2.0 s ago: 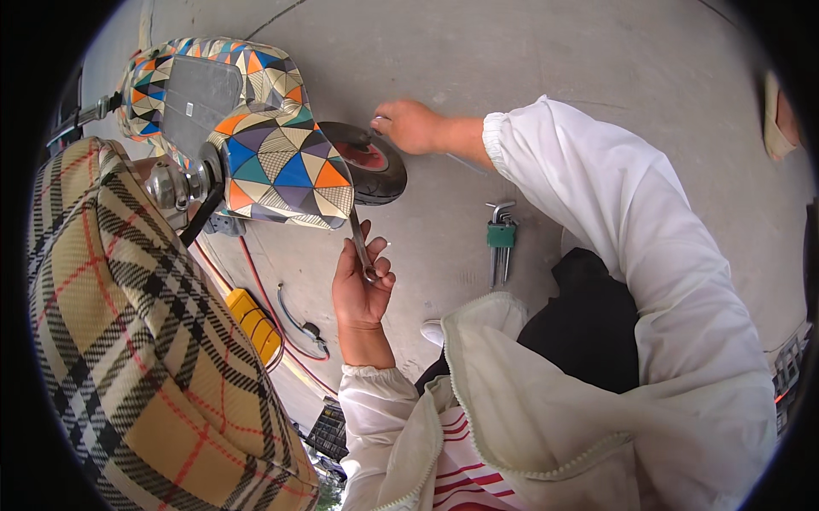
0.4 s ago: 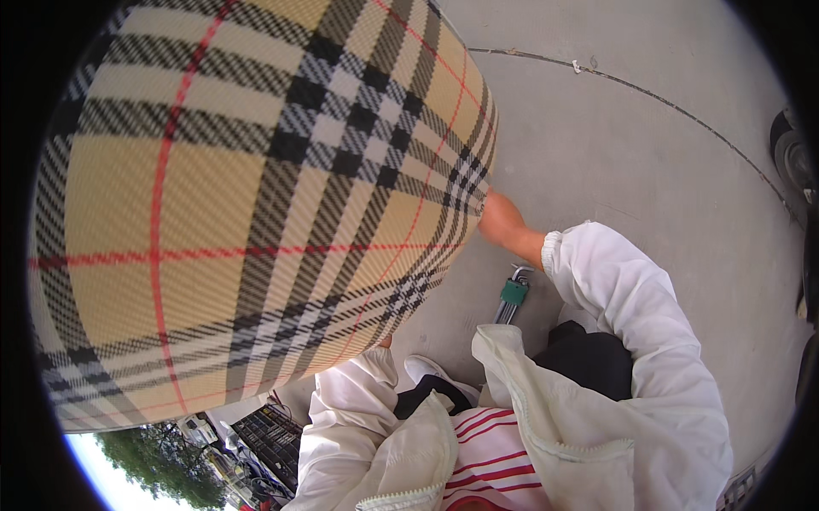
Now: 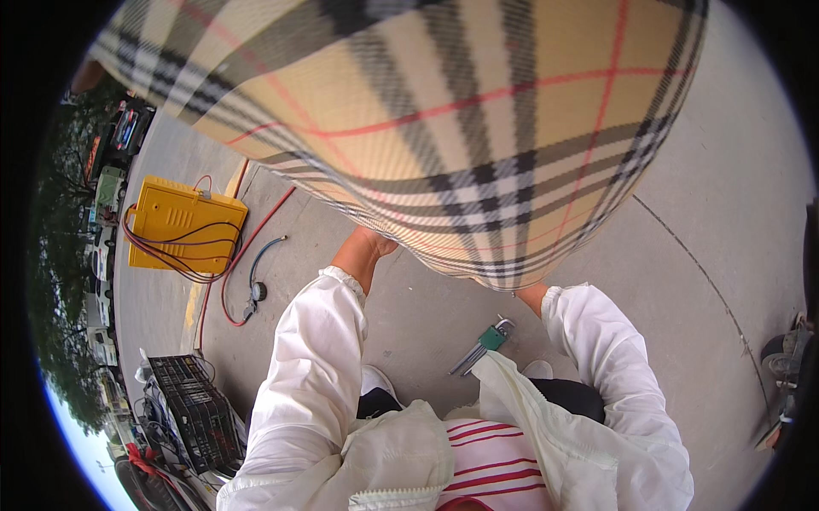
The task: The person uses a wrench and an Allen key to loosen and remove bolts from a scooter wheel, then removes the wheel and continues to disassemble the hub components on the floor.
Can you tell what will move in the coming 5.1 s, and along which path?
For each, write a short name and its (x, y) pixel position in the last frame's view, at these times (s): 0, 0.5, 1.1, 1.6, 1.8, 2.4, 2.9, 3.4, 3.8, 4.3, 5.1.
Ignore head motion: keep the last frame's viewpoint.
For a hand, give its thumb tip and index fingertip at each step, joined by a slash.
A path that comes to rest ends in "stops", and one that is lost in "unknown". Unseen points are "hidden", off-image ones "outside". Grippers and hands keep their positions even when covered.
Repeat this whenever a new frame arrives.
silver combination wrench: hidden (414, 209) (413, 253) (452, 249) (453, 251) (459, 251) (455, 257) (465, 258) (430, 255) (453, 259) (437, 259)
left hand: (409, 195)/(421, 197) (400, 192)/(403, 190) (415, 251)/(421, 256) (450, 259)/(454, 263) (452, 257)/(455, 258) (457, 239)/(462, 246) (454, 261)/(458, 268) (465, 255)/(470, 262) (433, 250)/(444, 255) (451, 263)/(456, 265) (439, 262)/(447, 264)
right hand: (491, 255)/(491, 246) (508, 247)/(516, 246) (515, 248)/(519, 259) (513, 248)/(518, 252) (515, 249)/(518, 253) (515, 249)/(518, 250) (510, 253)/(514, 250) (517, 258)/(511, 264) (513, 261)/(508, 266) (516, 232)/(511, 239) (517, 259)/(515, 262)

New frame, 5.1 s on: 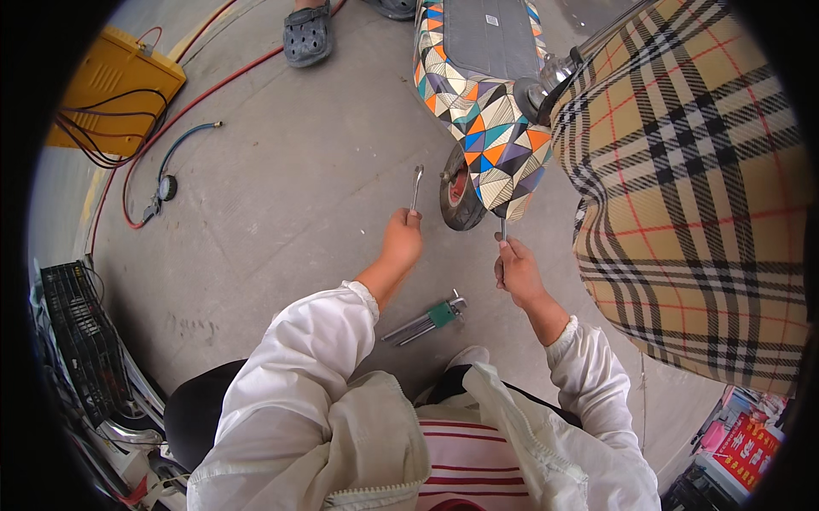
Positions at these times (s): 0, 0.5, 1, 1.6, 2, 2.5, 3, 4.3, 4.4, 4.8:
silver combination wrench: (413, 208) (432, 210) (455, 208) (427, 211) (428, 209) (423, 216) (431, 211) (421, 211) (421, 211) (432, 208)
silver combination wrench: (503, 230) (538, 224) (501, 232) (538, 224) (535, 224) (504, 233) (544, 204) (497, 235) (506, 232) (543, 211)
left hand: (416, 213)/(421, 218) (428, 217)/(431, 215) (455, 202)/(458, 204) (423, 220)/(428, 216) (427, 217)/(429, 213) (422, 223)/(420, 217) (431, 219)/(431, 205) (426, 217)/(424, 203) (422, 222)/(419, 202) (429, 223)/(430, 197)
right hand: (504, 243)/(495, 244) (535, 212)/(532, 219) (496, 244)/(491, 241) (538, 215)/(532, 221) (530, 216)/(523, 222) (498, 251)/(492, 252) (551, 196)/(533, 201) (490, 254)/(482, 257) (506, 246)/(496, 250) (547, 202)/(533, 210)

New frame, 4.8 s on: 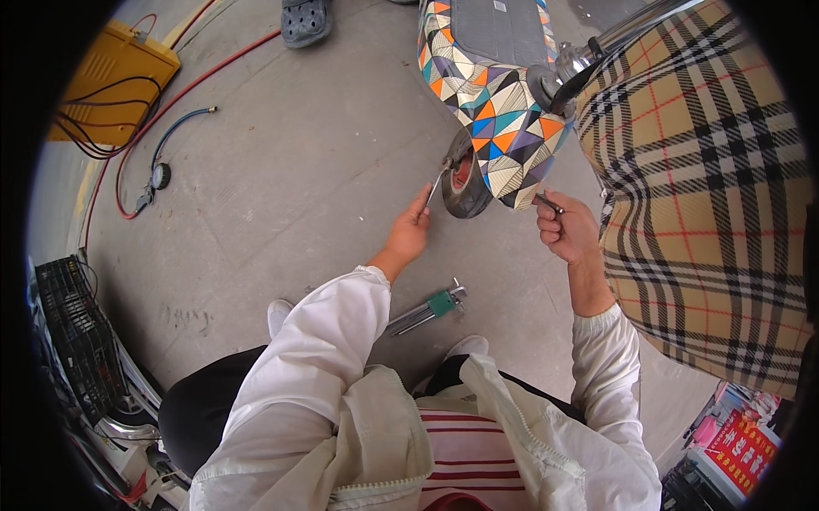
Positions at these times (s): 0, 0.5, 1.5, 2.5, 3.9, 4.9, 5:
silver combination wrench: (430, 195) (431, 187) (446, 196) (431, 205) (425, 200) (442, 201) (445, 204)
silver combination wrench: (545, 201) (552, 191) (547, 201) (501, 225) (521, 222) (506, 226) (497, 225)
left hand: (427, 211)/(428, 185) (423, 209)/(428, 178) (448, 210)/(440, 183) (433, 206)/(433, 189) (426, 208)/(424, 191) (441, 208)/(437, 185) (450, 208)/(444, 186)
right hand: (549, 191)/(535, 200) (553, 180)/(540, 189) (547, 192)/(538, 198) (496, 240)/(488, 246) (529, 230)/(516, 228) (505, 248)/(494, 245) (489, 249)/(482, 253)

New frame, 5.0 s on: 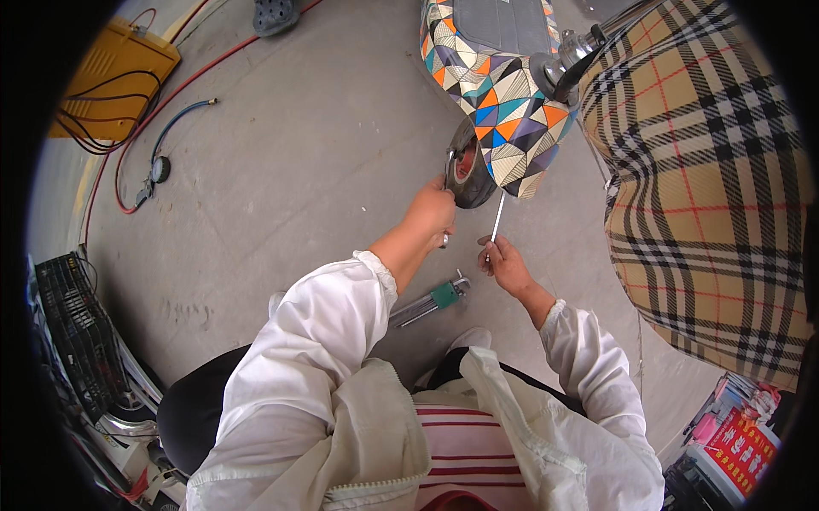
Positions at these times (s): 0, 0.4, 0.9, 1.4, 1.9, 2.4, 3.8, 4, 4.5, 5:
silver combination wrench: (445, 194) (425, 185) (429, 191) (444, 191) (427, 189) (431, 188) (433, 191) (435, 190) stops
silver combination wrench: (498, 216) (509, 215) (545, 177) (499, 219) (525, 215) (552, 165) (544, 190) (555, 164) (528, 207) (499, 211)
left hand: (450, 198)/(444, 176) (423, 192)/(421, 174) (430, 199)/(431, 180) (447, 197)/(442, 178) (426, 197)/(425, 176) (430, 201)/(431, 182) (432, 199)/(430, 184) (433, 199)/(433, 183) (444, 195)/(440, 181) (444, 192)/(439, 179)
right hand: (490, 240)/(483, 244) (506, 236)/(502, 235) (566, 167)/(540, 170) (491, 247)/(492, 229) (532, 229)/(527, 222) (571, 155)/(550, 161) (561, 188)/(546, 181) (572, 160)/(550, 158) (538, 224)/(525, 213) (488, 236)/(483, 221)

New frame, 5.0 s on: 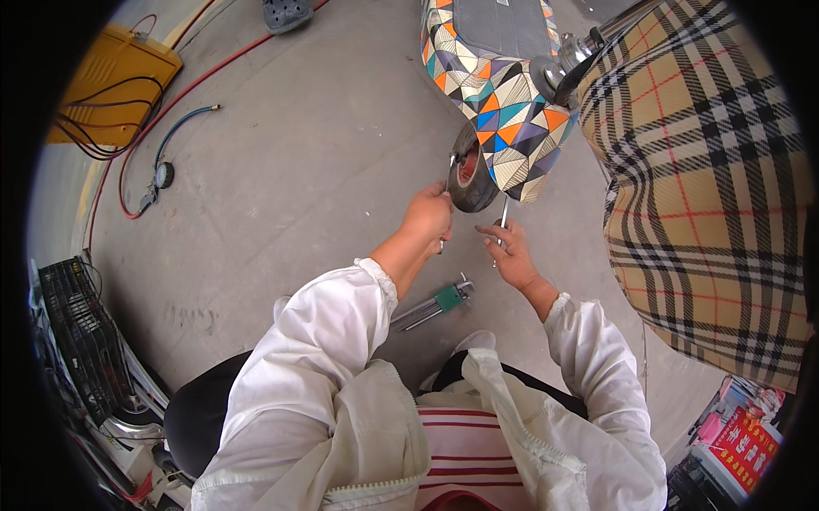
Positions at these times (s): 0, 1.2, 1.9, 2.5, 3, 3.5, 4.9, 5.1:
silver combination wrench: (447, 195) (455, 213) (441, 212) (438, 194) (447, 192) (454, 185) (429, 197) (428, 198)
silver combination wrench: (504, 215) (536, 214) (535, 216) (527, 218) (522, 218) (495, 218) (545, 204) (543, 204)
left hand: (450, 196)/(444, 183) (457, 189)/(473, 203) (443, 195)/(455, 209) (440, 195)/(436, 206) (447, 194)/(445, 208) (460, 175)/(457, 174) (429, 203)/(426, 219) (429, 204)/(427, 219)
right hand: (493, 240)/(488, 225) (543, 221)/(536, 207) (541, 221)/(533, 211) (530, 227)/(520, 220) (524, 231)/(513, 227) (485, 234)/(482, 243) (557, 206)/(543, 196) (556, 206)/(541, 197)

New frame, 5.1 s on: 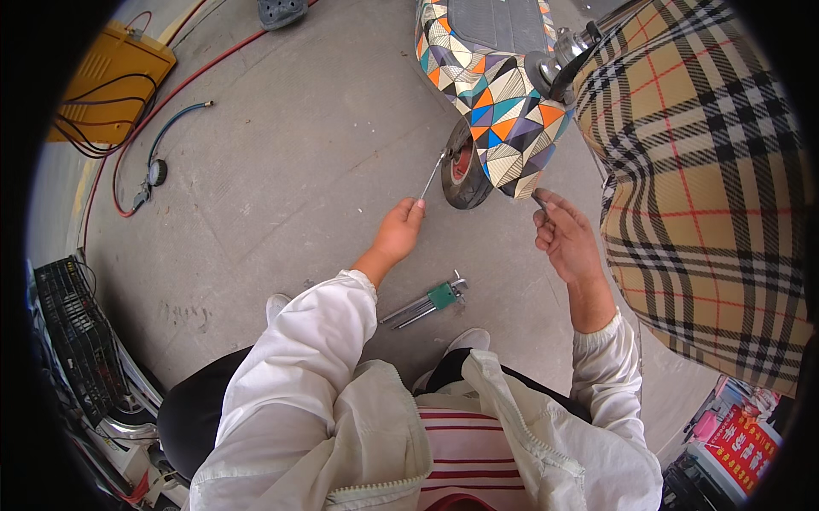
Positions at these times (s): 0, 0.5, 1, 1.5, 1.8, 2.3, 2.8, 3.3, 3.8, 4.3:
silver combination wrench: (422, 194) (433, 195) (430, 191) (427, 196) (430, 196) (426, 196) (426, 196) (432, 196) (443, 192) (472, 146)
silver combination wrench: (539, 201) (539, 200) (520, 214) (548, 192) (547, 192) (549, 192) (547, 192) (545, 191) (522, 212) (502, 216)
left hand: (423, 200)/(421, 216) (432, 201)/(427, 217) (431, 193)/(430, 210) (426, 202)/(422, 216) (428, 201)/(426, 216) (424, 200)/(424, 216) (425, 198)/(426, 216) (432, 199)/(432, 215) (448, 198)/(451, 204) (484, 156)/(480, 151)
right hand: (551, 203)/(536, 194) (550, 203)/(535, 194) (525, 229)/(513, 220) (560, 183)/(540, 178) (560, 184)/(540, 179) (559, 185)/(537, 179) (559, 185)/(539, 179) (557, 185)/(537, 180) (524, 222)/(512, 208) (495, 239)/(489, 231)

